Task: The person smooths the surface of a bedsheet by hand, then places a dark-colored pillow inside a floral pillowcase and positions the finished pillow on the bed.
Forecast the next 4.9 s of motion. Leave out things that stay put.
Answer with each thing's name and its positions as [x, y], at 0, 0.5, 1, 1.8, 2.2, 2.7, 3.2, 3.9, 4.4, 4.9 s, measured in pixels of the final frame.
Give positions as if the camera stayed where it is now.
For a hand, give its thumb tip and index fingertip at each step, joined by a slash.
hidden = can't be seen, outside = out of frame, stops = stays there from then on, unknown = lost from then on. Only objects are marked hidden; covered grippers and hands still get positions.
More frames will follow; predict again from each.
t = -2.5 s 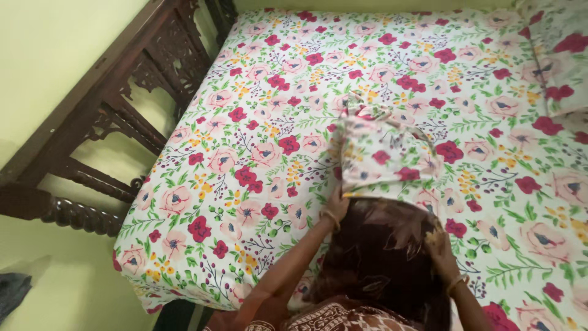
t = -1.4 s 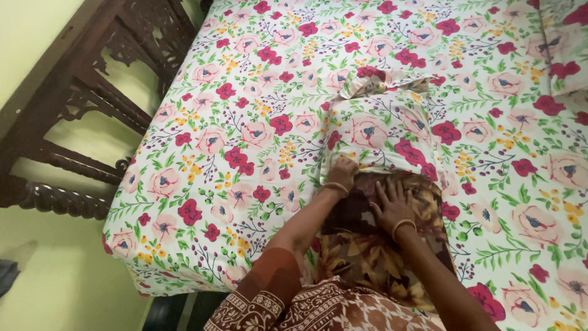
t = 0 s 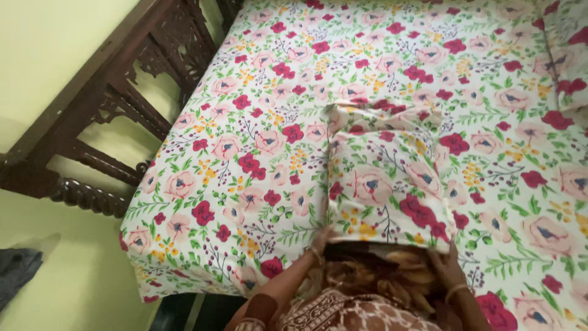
dark brown leaf-patterned pillow: [381, 265] [408, 237] [379, 243] [377, 254] [374, 264] [375, 269] [384, 227] [354, 239] [346, 247] [347, 271]
white floral pillowcase: [386, 179] [384, 104] [363, 146] [360, 160] [368, 176] [364, 181] [382, 111] [370, 146] [375, 157] [375, 188]
left hand: [335, 229]/[332, 221] [425, 170]/[424, 149] [347, 186]/[346, 183] [349, 234]/[347, 230] [329, 218]/[332, 206] [318, 239]/[309, 226] [400, 172]/[407, 164] [358, 219]/[359, 210] [316, 194]/[313, 188] [298, 241]/[296, 237]
right hand: [435, 245]/[459, 234] [441, 236]/[440, 227] [437, 231]/[435, 224] [385, 210]/[395, 198] [432, 242]/[431, 249] [426, 249]/[439, 248] [405, 228]/[406, 223] [371, 211]/[375, 194] [376, 233]/[376, 224] [410, 285]/[425, 275]

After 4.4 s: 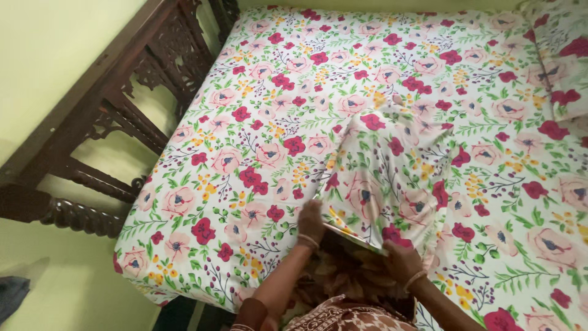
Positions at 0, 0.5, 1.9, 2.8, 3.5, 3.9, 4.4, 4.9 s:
dark brown leaf-patterned pillow: [354, 268] [354, 293] [395, 285] [397, 281] [366, 260] [338, 253] [357, 276] [343, 290]
white floral pillowcase: [386, 177] [384, 207] [389, 182] [380, 183] [394, 128] [368, 164] [356, 182] [368, 196]
left hand: [324, 212]/[321, 206] [304, 259]/[301, 255] [384, 255]/[385, 255] [329, 261]/[328, 267] [417, 215]/[412, 210] [328, 215]/[330, 206] [345, 257]/[343, 254] [300, 250]/[300, 244]
right hand: [385, 255]/[385, 246] [418, 310]/[433, 299] [409, 246]/[408, 235] [451, 291]/[476, 275] [410, 241]/[402, 236] [406, 247]/[406, 237] [402, 246]/[400, 237] [411, 298]/[411, 291]

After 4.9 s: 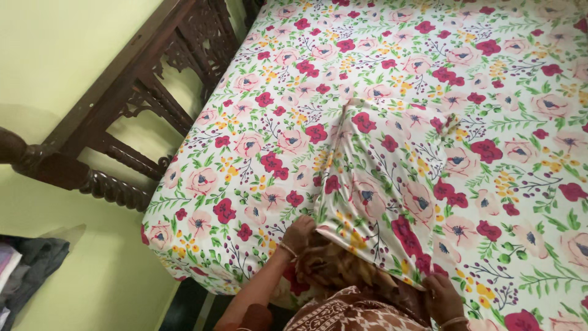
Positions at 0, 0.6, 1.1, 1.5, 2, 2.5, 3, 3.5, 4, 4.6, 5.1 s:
dark brown leaf-patterned pillow: [356, 274] [378, 236] [413, 254] [412, 285] [389, 286] [394, 254] [405, 263] [409, 286] [401, 279] [398, 277] [420, 259]
white floral pillowcase: [386, 184] [386, 135] [393, 156] [387, 183] [398, 198] [398, 169] [395, 169] [393, 186] [407, 188] [401, 188] [403, 177]
left hand: [315, 233]/[315, 227] [371, 185]/[368, 189] [381, 221]/[379, 211] [398, 263]/[397, 264] [326, 251]/[324, 251] [371, 202]/[369, 199] [387, 245]/[388, 231] [396, 273]/[395, 267] [351, 251]/[349, 246] [347, 249]/[343, 257] [388, 228]/[385, 226]
right hand: [424, 286]/[425, 279] [416, 232]/[411, 227] [469, 249]/[470, 243] [420, 242]/[420, 225] [457, 278]/[463, 266] [431, 234]/[438, 230] [470, 262]/[467, 259] [423, 261]/[424, 237] [465, 284]/[470, 261] [449, 284]/[465, 266] [452, 240]/[461, 234]

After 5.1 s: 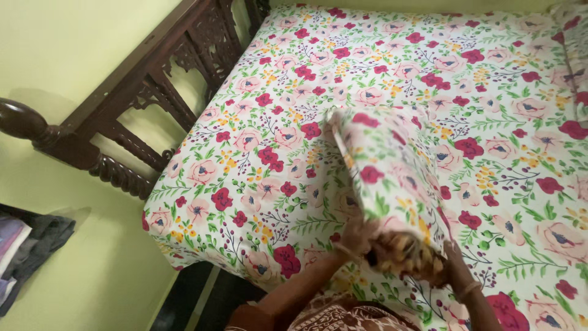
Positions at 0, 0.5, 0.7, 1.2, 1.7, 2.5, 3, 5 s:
dark brown leaf-patterned pillow: [404, 255] [364, 226] [365, 232] [366, 231] [329, 228] [328, 233] [344, 245] hidden
white floral pillowcase: [390, 177] [367, 145] [370, 149] [367, 148] [365, 161] [364, 165] [369, 168] [373, 202]
left hand: [374, 222]/[372, 221] [361, 221]/[364, 207] [359, 209]/[360, 197] [369, 225]/[372, 220] [377, 226]/[384, 212] [320, 217]/[322, 217] [329, 210]/[320, 208] [280, 184]/[274, 190]
right hand: [436, 238]/[445, 234] [442, 255]/[433, 250] [433, 243]/[431, 238] [400, 214]/[397, 205] [416, 240]/[422, 229] [339, 224]/[339, 208] [383, 246]/[378, 234] [436, 138]/[443, 136]

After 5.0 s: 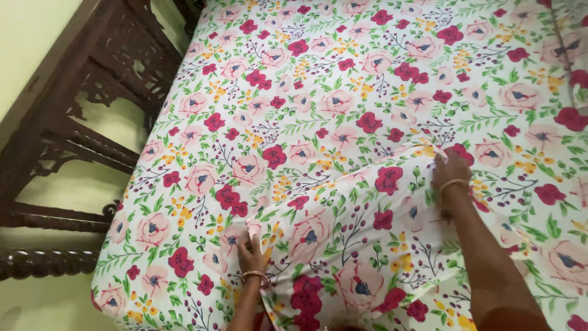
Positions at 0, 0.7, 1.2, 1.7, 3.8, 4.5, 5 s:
dark brown leaf-patterned pillow: hidden hidden hidden hidden hidden [280, 230] [356, 276]
white floral pillowcase: [363, 244] [359, 234] [387, 212] [379, 221] [364, 215] [383, 226] [403, 202]
left hand: [256, 237]/[251, 243] [248, 211]/[246, 220] [252, 231]/[257, 229] [252, 233]/[250, 237] [255, 236]/[256, 238] [293, 236]/[288, 234] [392, 292]/[394, 293]
right hand: [421, 157]/[427, 151] [443, 150]/[463, 151] [506, 233]/[498, 226] [492, 244]/[513, 246] [476, 239]/[475, 250] [489, 187]/[497, 178] [448, 200]/[466, 178]

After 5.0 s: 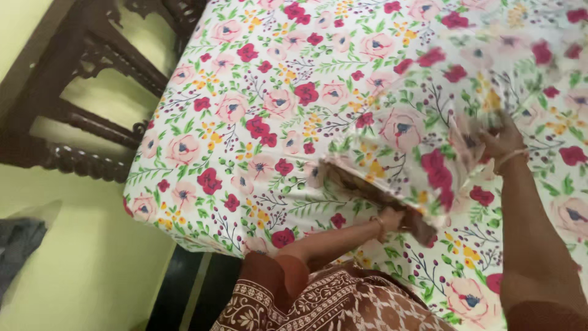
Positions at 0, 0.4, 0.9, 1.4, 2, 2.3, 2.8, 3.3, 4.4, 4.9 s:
dark brown leaf-patterned pillow: [372, 195] [434, 217] [428, 217] [428, 217] hidden hidden hidden hidden hidden hidden
white floral pillowcase: [432, 133] [458, 126] [464, 132] [471, 138] [466, 149] [466, 149] [457, 155] [468, 119] [431, 167] [434, 155]
left hand: [402, 212]/[403, 214] [433, 208]/[434, 213] [464, 221]/[470, 242] [489, 211]/[501, 218] [375, 205]/[385, 194] [375, 202]/[383, 193] [351, 189]/[341, 193] [359, 146]/[364, 145] [331, 111]/[323, 113] [343, 75]/[334, 84]
right hand: [477, 132]/[500, 114] [453, 205]/[442, 212] [513, 196]/[491, 179] [568, 257]/[539, 234] [426, 238]/[418, 240] [401, 212]/[391, 204] [494, 245]/[479, 250] [442, 186]/[441, 179] [527, 205]/[548, 213] [533, 176]/[547, 189]

